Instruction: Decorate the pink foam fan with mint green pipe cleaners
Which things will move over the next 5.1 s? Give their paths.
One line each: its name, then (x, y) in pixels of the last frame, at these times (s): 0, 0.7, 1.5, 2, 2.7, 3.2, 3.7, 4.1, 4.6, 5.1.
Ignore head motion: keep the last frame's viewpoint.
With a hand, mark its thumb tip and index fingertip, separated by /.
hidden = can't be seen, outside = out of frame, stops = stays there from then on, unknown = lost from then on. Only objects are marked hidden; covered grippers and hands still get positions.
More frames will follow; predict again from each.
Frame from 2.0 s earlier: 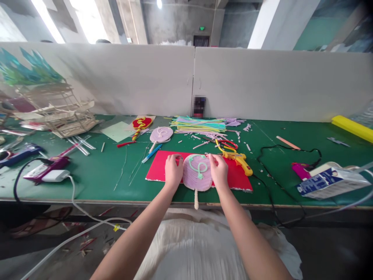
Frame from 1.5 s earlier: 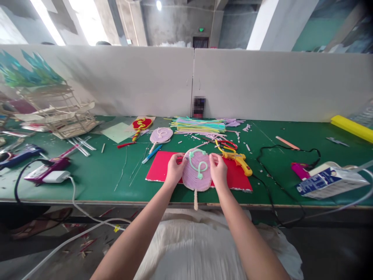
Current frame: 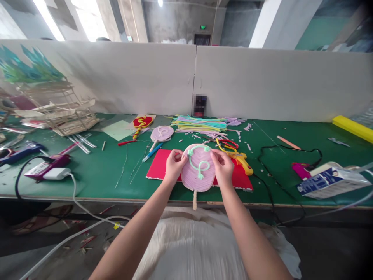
pink fan with mint green pipe cleaner decoration: (198, 168) (198, 167) (198, 167) (198, 168) (195, 164) (197, 166) (195, 165) (197, 165) (197, 166) (193, 162)
left hand: (188, 155)/(183, 155) (191, 157)/(188, 153) (189, 157)/(190, 157) (191, 157)/(191, 156) (190, 157)/(188, 154) (197, 162)/(192, 154) (194, 160)/(189, 150) (195, 161)/(190, 149) (195, 161)/(191, 149) (190, 156)/(186, 147)
right hand: (214, 154)/(212, 152) (215, 153)/(213, 151) (213, 153)/(212, 151) (212, 154)/(212, 151) (204, 158)/(203, 156) (205, 158)/(202, 155) (207, 157)/(211, 146) (205, 157)/(205, 152) (204, 158)/(212, 143) (202, 159)/(203, 157)

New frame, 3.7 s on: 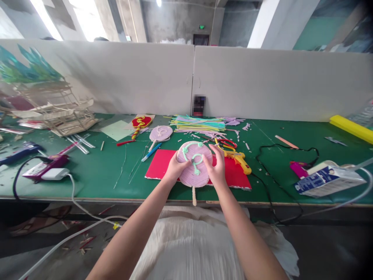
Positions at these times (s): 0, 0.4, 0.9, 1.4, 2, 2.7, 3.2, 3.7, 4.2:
left hand: (193, 160)/(188, 150) (194, 161)/(189, 149) (194, 161)/(189, 149) (189, 155)/(185, 147) (183, 153)/(183, 148) (189, 156)/(186, 148) (196, 162)/(190, 150) (192, 159)/(186, 148) (190, 157)/(183, 147)
right hand: (205, 156)/(210, 145) (203, 157)/(203, 152) (202, 157)/(211, 142) (201, 159)/(202, 156) (201, 159)/(204, 165) (201, 159)/(203, 160) stops

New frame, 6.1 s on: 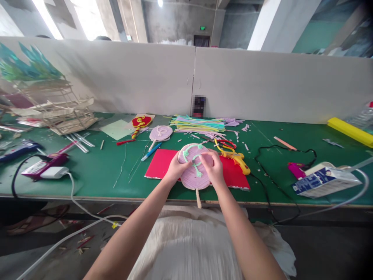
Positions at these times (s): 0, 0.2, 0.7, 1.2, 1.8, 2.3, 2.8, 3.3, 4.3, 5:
right hand: (203, 157)/(203, 155) (202, 158)/(203, 157) (202, 158)/(205, 160) (202, 158)/(202, 155) (204, 159)/(201, 159) (205, 160)/(202, 159) (207, 159)/(204, 158) (210, 160)/(208, 159) (210, 161)/(208, 161) (207, 162)/(210, 152)

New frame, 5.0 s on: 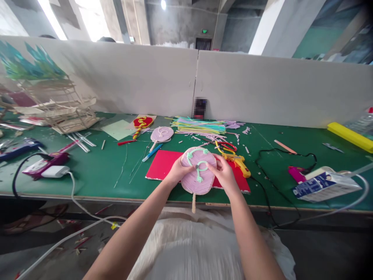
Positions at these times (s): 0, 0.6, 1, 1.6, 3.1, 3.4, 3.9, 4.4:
left hand: (199, 166)/(195, 155) (190, 158)/(193, 156) (190, 157)/(193, 157) (190, 157)/(191, 162) (190, 157)/(190, 162) (190, 158)/(186, 165) stops

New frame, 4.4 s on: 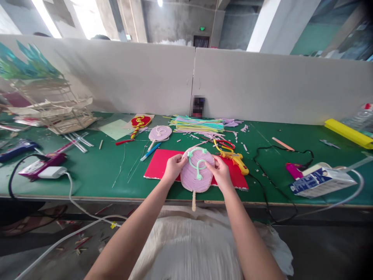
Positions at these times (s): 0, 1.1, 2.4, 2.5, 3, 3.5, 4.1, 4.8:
yellow hot glue gun: (236, 159) (236, 159) (236, 159) (236, 159) (235, 160) (213, 155) stops
left hand: (188, 158)/(183, 164) (189, 158)/(185, 164) (187, 161)/(185, 161) (188, 163)/(187, 163) (189, 166)/(189, 164) stops
right hand: (206, 163)/(208, 156) (207, 162)/(208, 153) (215, 161)/(215, 158) (226, 159)/(225, 157) (232, 162)/(240, 162) (213, 161)/(218, 156) (213, 162)/(215, 156) (215, 164)/(214, 159)

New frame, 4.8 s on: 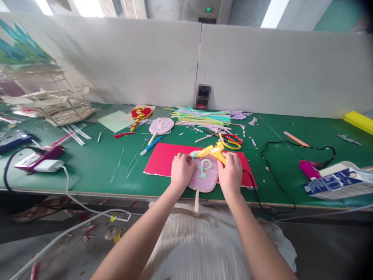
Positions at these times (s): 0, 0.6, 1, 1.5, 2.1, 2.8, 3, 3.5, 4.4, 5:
yellow hot glue gun: (217, 152) (219, 152) (224, 151) (242, 156) stops
right hand: (221, 160)/(220, 155) (220, 160)/(224, 157) (223, 159)/(229, 156) (238, 159)/(247, 157) (202, 163)/(195, 161) (200, 163)/(191, 160) (200, 163)/(192, 160) (201, 164)/(193, 161) (216, 157)/(216, 157) (213, 155)/(214, 158)

